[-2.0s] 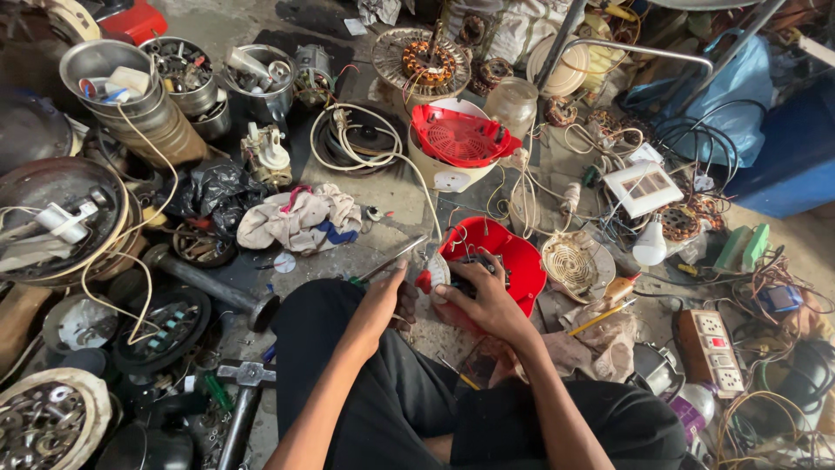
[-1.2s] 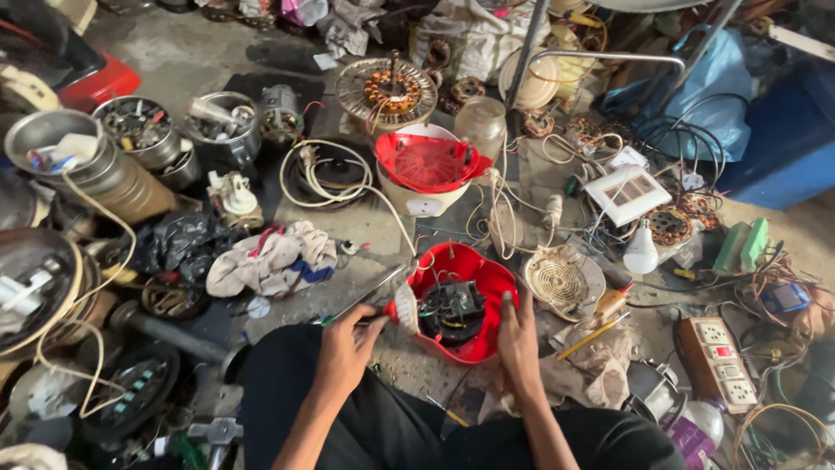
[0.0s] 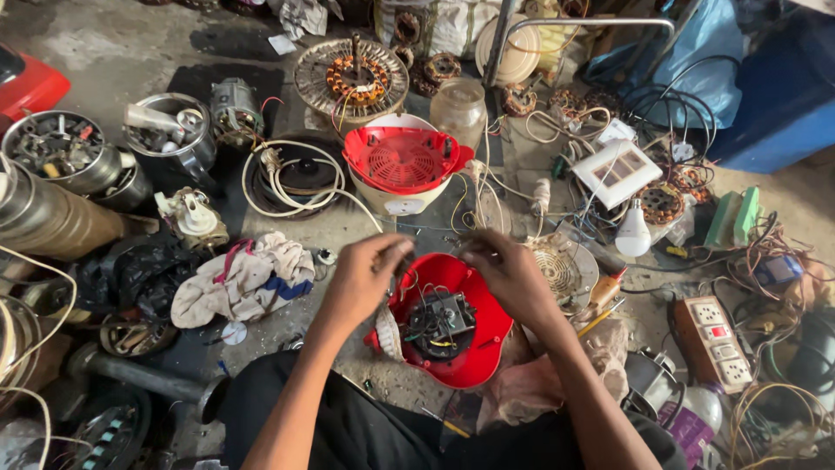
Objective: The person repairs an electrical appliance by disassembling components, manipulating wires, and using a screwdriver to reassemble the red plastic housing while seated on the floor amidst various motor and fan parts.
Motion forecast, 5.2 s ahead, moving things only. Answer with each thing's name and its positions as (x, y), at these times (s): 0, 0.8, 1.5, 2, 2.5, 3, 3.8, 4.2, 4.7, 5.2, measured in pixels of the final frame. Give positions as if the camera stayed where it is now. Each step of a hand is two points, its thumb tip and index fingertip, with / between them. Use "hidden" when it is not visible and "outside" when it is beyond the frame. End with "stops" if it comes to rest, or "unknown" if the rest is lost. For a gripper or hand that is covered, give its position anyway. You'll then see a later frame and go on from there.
red plastic appliance housing with motor: (442, 321) (442, 322) (443, 331) (447, 328) (450, 331) (454, 337) (454, 346) (454, 346) (464, 339) (465, 335)
left hand: (404, 250)/(411, 241) (397, 245)/(409, 235) (390, 259)/(397, 249) (374, 301)/(366, 276) (438, 372)/(419, 356) (447, 384)/(432, 368) (384, 345)/(386, 320) (435, 299)/(441, 285) (453, 336)/(465, 321) (457, 336)/(465, 325)
right hand: (468, 254)/(463, 237) (463, 315)/(430, 302) (462, 331)/(461, 314) (458, 328)/(454, 320) (467, 345)/(467, 337) (459, 341)/(462, 312) (491, 376)/(487, 356) (494, 346)/(487, 333) (479, 349)/(478, 339) (472, 352)/(474, 342)

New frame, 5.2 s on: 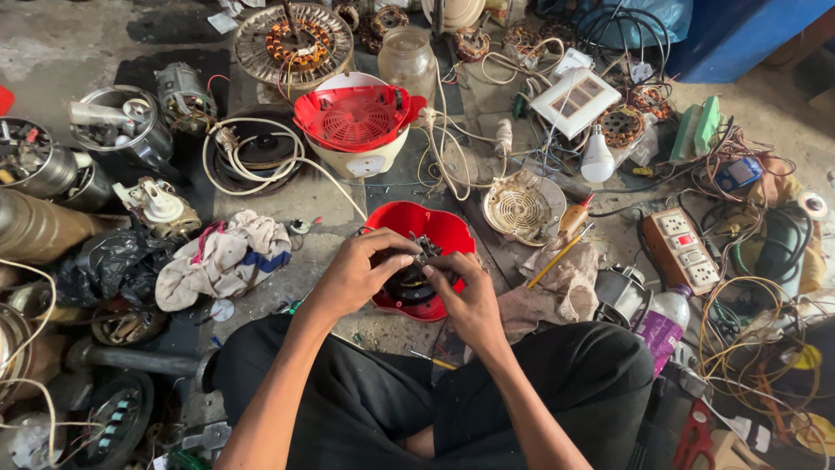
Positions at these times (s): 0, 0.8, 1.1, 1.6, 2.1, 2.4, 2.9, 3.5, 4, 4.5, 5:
white power cord with plug: (254, 157) (254, 157) (254, 157) (254, 157) (254, 157) (254, 157) (254, 157) (231, 130) (266, 33) (576, 178) (597, 195)
left hand: (409, 261)/(416, 251) (411, 266)/(411, 256) (408, 270)/(408, 265) (402, 276)/(408, 269) (406, 277)/(410, 274) (408, 266)/(414, 237) (202, 176)/(196, 184) (233, 119)/(228, 120) outside (600, 124)/(609, 126) (581, 131)/(594, 89)
right hand: (427, 274)/(429, 267) (425, 276)/(426, 268) (424, 276)/(425, 269) (421, 284)/(422, 276) (421, 288)/(422, 282) (423, 277)/(427, 256) (509, 247)/(505, 240) (491, 251)/(489, 249) (508, 240)/(505, 238) (663, 220)/(710, 167) outside

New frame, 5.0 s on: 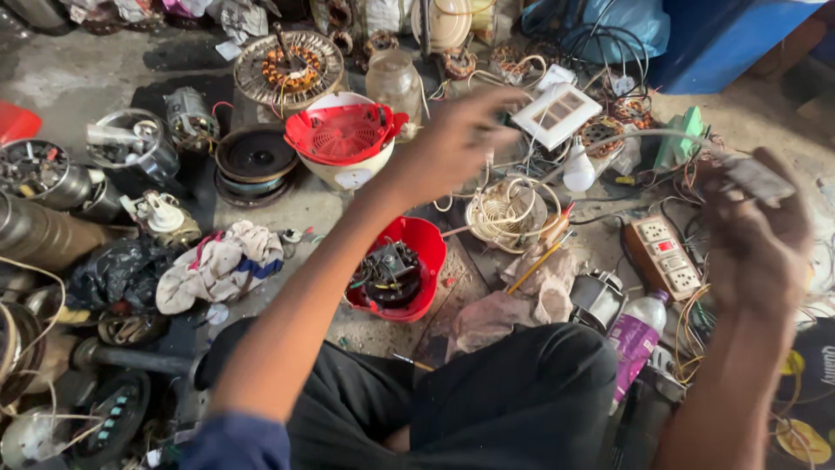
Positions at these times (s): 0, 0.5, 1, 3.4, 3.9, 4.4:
white power cord with plug: (535, 202) hidden hidden (529, 222) (527, 223) (559, 230)
left hand: (502, 144)/(514, 108) (336, 253)/(348, 232) (393, 205)/(392, 199) unknown

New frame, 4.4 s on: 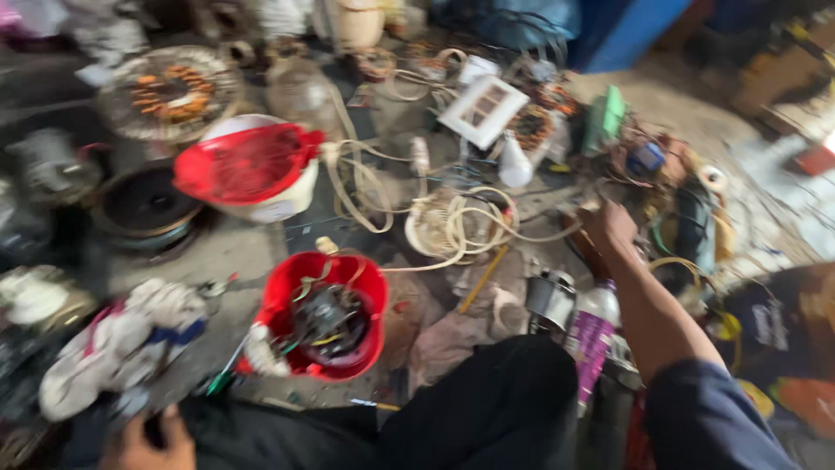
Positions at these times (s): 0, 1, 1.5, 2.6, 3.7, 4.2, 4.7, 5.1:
red plastic appliance housing with motor: (320, 317) (292, 340) stops
white power cord with plug: (478, 225) (435, 247) stops
left hand: (157, 418)/(146, 423) (197, 405)/(206, 399) (188, 411)/(204, 398) (194, 414)/(209, 406) (191, 422)/(207, 409) (199, 426)/(206, 411) (202, 426)/(211, 409) (211, 430)/(203, 413)
right hand: (580, 213)/(600, 217) (354, 301)/(336, 286) (348, 302)/(332, 286) (351, 303)/(336, 287) (356, 303)/(336, 287) stops

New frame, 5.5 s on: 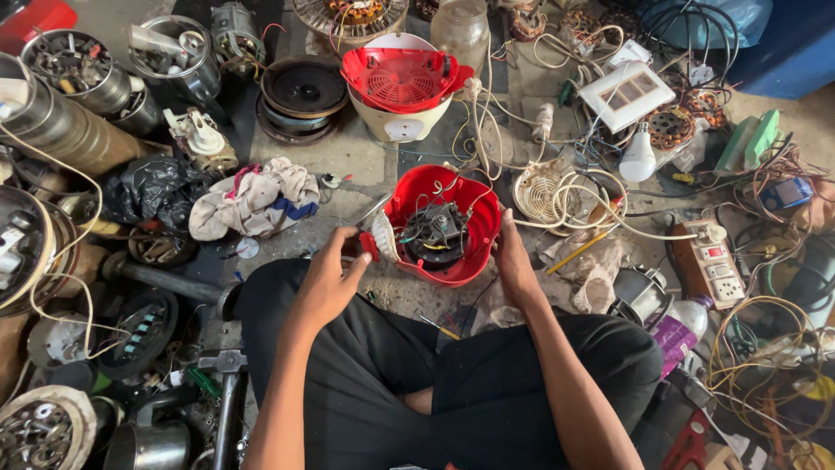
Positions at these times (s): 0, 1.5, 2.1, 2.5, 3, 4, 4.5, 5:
left hand: (368, 256)/(358, 237) (366, 250)/(362, 241) (366, 245)/(361, 247) (365, 244)/(360, 249) (364, 243)/(359, 247) (360, 233)/(369, 258) (355, 235)/(365, 256) (374, 261)/(359, 233)

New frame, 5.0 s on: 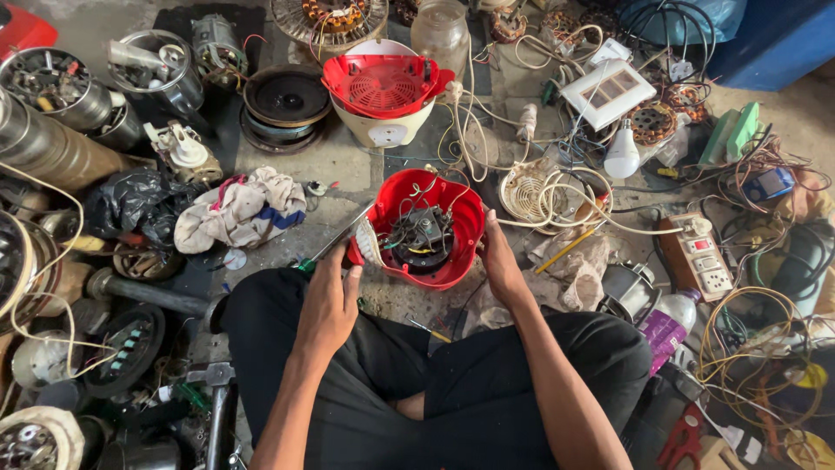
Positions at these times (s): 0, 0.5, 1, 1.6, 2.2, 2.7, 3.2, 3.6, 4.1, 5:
left hand: (359, 269)/(344, 242) (351, 252)/(347, 248) (345, 241)/(352, 247) (346, 241)/(351, 259) (346, 240)/(354, 255) (347, 241)/(354, 255) (346, 241)/(353, 255) (337, 265)/(339, 266) (334, 286)/(331, 275) (352, 289)/(350, 285)
right hand: (496, 214)/(472, 204) (494, 214)/(472, 205) (495, 214)/(469, 207) (495, 215)/(469, 207) (495, 216)/(470, 208) (495, 216)/(470, 207) (495, 217)/(469, 208) (497, 216)/(471, 207) (598, 211)/(596, 191) (689, 242)/(687, 216)

